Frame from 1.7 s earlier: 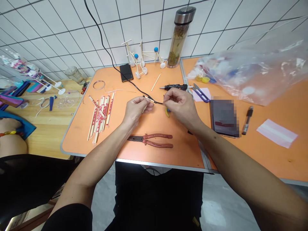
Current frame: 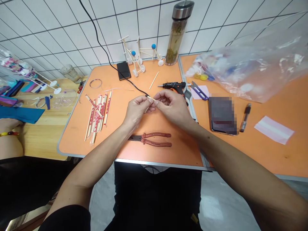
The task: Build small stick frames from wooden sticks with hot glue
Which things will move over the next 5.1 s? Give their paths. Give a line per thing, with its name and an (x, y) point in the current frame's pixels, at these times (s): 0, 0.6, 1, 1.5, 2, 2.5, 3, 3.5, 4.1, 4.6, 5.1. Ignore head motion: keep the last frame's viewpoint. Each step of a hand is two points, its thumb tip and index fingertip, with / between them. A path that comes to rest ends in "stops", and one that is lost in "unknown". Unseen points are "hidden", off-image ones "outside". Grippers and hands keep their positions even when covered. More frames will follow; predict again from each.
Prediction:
black hot glue gun: (177, 86) (177, 86) (177, 86) (177, 86) (177, 86) (177, 86) (177, 86) (177, 86) (177, 86) (176, 86) (173, 76)
short stick with black tips: (152, 99) (154, 97) (154, 97) (153, 97) (153, 98) (153, 98) (154, 98) (152, 106) (150, 108) stops
plain wooden stick piece: (147, 106) (150, 102) (151, 102) (151, 102) (151, 103) (151, 102) (151, 102) (134, 91) (137, 92) stops
left hand: (157, 96)/(152, 103) (157, 100)/(154, 99) (157, 101)/(154, 100) (158, 100)/(153, 101) (158, 100)/(153, 102) (156, 100)/(154, 102) (159, 100)/(154, 103) (140, 86)/(136, 92) (142, 87)/(138, 93) stops
right hand: (155, 103)/(154, 101) (157, 101)/(155, 99) (157, 101)/(155, 99) (157, 101)/(154, 100) (157, 101)/(155, 100) (158, 100)/(155, 100) (158, 102)/(155, 101) (158, 105)/(154, 107) (162, 99)/(157, 101) (178, 97)/(181, 89) (178, 86)/(179, 80)

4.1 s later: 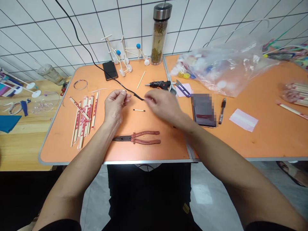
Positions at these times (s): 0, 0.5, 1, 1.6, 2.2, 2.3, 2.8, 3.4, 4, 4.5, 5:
black hot glue gun: (163, 85) (162, 85) (158, 76) (145, 78) (150, 78) stops
right hand: (149, 98)/(145, 100) (164, 96)/(167, 87) (163, 85)/(164, 79) (150, 87)/(153, 87) (151, 81)/(154, 87) (149, 84)/(152, 86) (148, 88)/(151, 86) (147, 87)/(151, 85) (148, 87)/(150, 84) (148, 86)/(151, 87) (148, 86)/(152, 88)

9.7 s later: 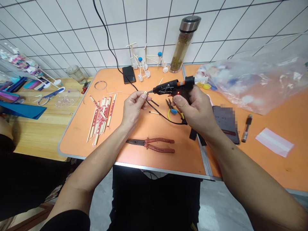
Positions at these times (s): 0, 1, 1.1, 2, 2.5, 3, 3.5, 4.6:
black hot glue gun: (177, 88) (193, 90) (192, 90) (192, 96) stops
short stick with black tips: (154, 113) (154, 113) (154, 113) (154, 113) (162, 97) (160, 98) (159, 100) (159, 101)
plain wooden stick piece: (145, 94) (142, 92) (142, 92) (145, 94) (152, 98) (157, 102) stops
left hand: (149, 91)/(147, 95) (145, 91)/(144, 94) (145, 91)/(144, 93) (148, 91)/(147, 95) (158, 96)/(155, 99) (162, 101)/(160, 104) stops
right hand: (173, 96)/(172, 93) (192, 91)/(202, 84) (193, 94)/(208, 81) (159, 111)/(158, 113) (164, 100)/(165, 99) (163, 101)/(164, 100) (162, 102)/(163, 102) (161, 103)/(162, 102)

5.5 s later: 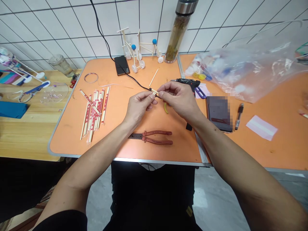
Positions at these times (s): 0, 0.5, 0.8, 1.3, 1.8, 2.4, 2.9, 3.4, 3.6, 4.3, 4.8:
right hand: (157, 94)/(159, 94) (156, 94)/(159, 94) (157, 94)/(158, 94) (157, 94)/(158, 94) (157, 94)/(158, 94) (158, 92)/(159, 94) (162, 82)/(161, 92) (157, 94)/(158, 93) stops

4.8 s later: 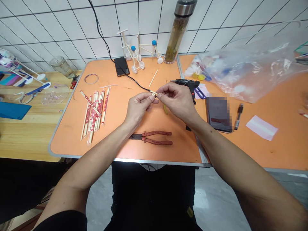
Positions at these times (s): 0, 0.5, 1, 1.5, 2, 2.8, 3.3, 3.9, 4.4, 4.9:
plain wooden stick piece: (153, 95) (153, 95) (153, 95) (153, 95) (146, 99) (152, 96) stops
left hand: (157, 94)/(156, 97) (158, 94)/(156, 97) (158, 94)/(156, 97) (159, 94)/(156, 97) (152, 90)/(150, 92) (156, 95)/(155, 96) stops
right hand: (158, 96)/(157, 96) (157, 95)/(157, 96) (157, 96)/(157, 96) (156, 94)/(157, 95) (160, 88)/(162, 86) (158, 95)/(157, 97) (158, 95)/(157, 97) (157, 96)/(156, 98) (158, 95)/(156, 98) (156, 92)/(156, 96)

